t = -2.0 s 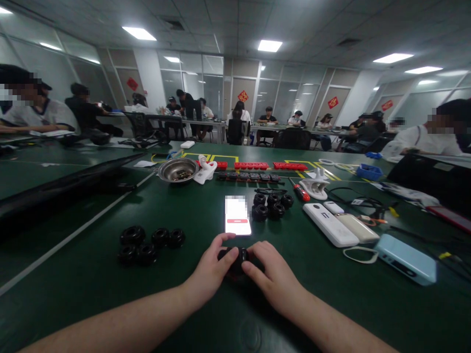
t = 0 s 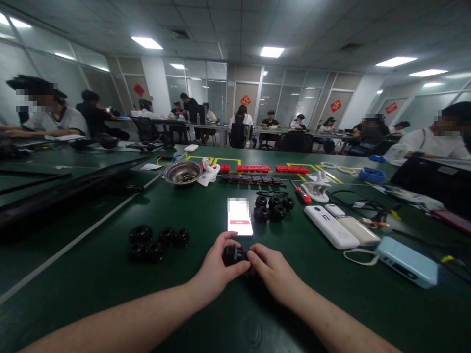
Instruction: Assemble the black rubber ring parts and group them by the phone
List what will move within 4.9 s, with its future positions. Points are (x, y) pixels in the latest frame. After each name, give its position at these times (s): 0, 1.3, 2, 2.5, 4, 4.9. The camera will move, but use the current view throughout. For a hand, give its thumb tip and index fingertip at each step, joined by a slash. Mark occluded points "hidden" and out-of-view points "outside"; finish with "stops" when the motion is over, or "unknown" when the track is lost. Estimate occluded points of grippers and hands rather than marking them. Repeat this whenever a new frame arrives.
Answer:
left hand: (247, 262)/(237, 238) (238, 249)/(235, 235) (240, 247)/(240, 241) (240, 247)/(241, 242) (238, 239)/(241, 248) (237, 249)/(238, 243)
right hand: (247, 253)/(247, 261) (246, 257)/(247, 254) (245, 259)/(244, 255) (247, 272)/(243, 243) (249, 266)/(239, 243) (246, 261)/(247, 247)

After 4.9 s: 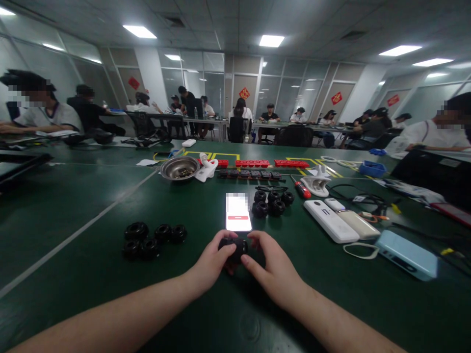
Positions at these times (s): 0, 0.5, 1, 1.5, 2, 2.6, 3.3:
right hand: (245, 258)/(245, 243) (243, 265)/(241, 240) (248, 259)/(240, 239) (246, 255)/(244, 246) (244, 257)/(243, 245) (242, 261)/(243, 248) (239, 269)/(245, 253)

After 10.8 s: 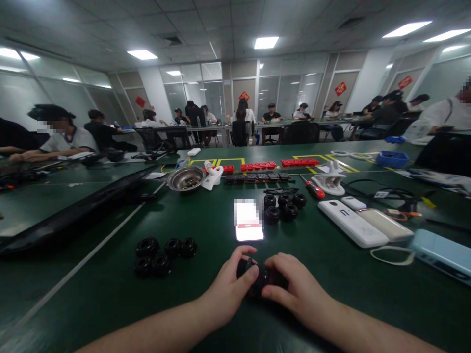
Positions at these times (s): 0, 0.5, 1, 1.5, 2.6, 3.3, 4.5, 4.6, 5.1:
left hand: (257, 267)/(256, 254) (257, 280)/(254, 252) (257, 281)/(254, 252) (255, 279)/(252, 248) (257, 268)/(253, 257) (258, 270)/(255, 258) (260, 275)/(255, 257) (261, 282)/(255, 254) (260, 270)/(255, 254)
right hand: (260, 290)/(266, 279) (261, 284)/(266, 278) (262, 283)/(266, 282) (263, 278)/(271, 286) (266, 285)/(260, 260) (263, 287)/(266, 270) (265, 283)/(275, 278) (264, 280)/(272, 280) (263, 286)/(266, 273)

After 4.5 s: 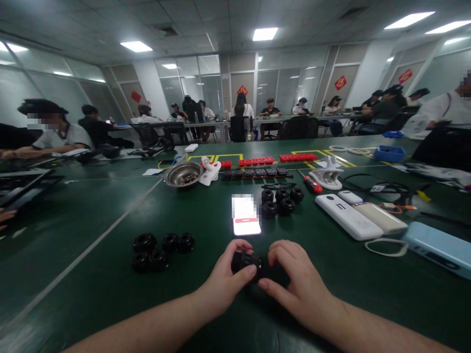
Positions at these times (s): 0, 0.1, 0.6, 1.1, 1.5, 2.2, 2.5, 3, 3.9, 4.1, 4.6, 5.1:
left hand: (256, 268)/(251, 251) (256, 274)/(251, 248) (256, 263)/(252, 248) (255, 259)/(252, 244) (256, 269)/(250, 241) (253, 260)/(248, 240) (253, 263)/(249, 245) (253, 259)/(251, 248) (257, 273)/(251, 245) (255, 261)/(253, 249) (254, 266)/(252, 246) (253, 269)/(250, 243)
right hand: (261, 276)/(270, 270) (260, 272)/(268, 272) (259, 278)/(263, 265) (259, 283)/(259, 261) (258, 277)/(261, 267) (259, 279)/(259, 261) (259, 276)/(261, 262) (260, 281)/(258, 258) (257, 276)/(265, 275) (258, 287)/(258, 265) (258, 281)/(260, 264) (260, 266)/(263, 271)

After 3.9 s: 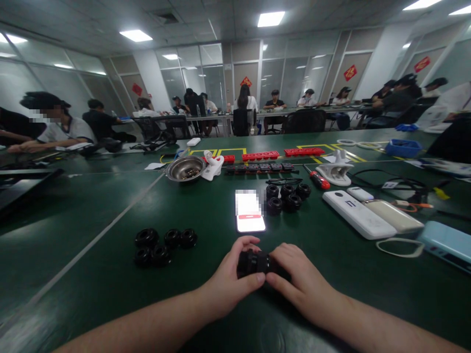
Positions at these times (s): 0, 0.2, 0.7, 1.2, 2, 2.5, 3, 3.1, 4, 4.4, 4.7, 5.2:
left hand: (262, 273)/(256, 243) (261, 261)/(258, 247) (259, 265)/(257, 244) (259, 268)/(255, 241) (259, 262)/(257, 244) (259, 265)/(254, 239) (261, 270)/(255, 239) (260, 265)/(254, 239) stops
right hand: (263, 275)/(270, 274) (264, 286)/(264, 264) (264, 281)/(266, 263) (266, 265)/(268, 270) (264, 280)/(263, 260) (264, 272)/(267, 266) (264, 267)/(272, 275) (264, 271)/(267, 269) (264, 281)/(265, 260) (264, 278)/(266, 265) (263, 276)/(268, 271) (262, 282)/(266, 266)

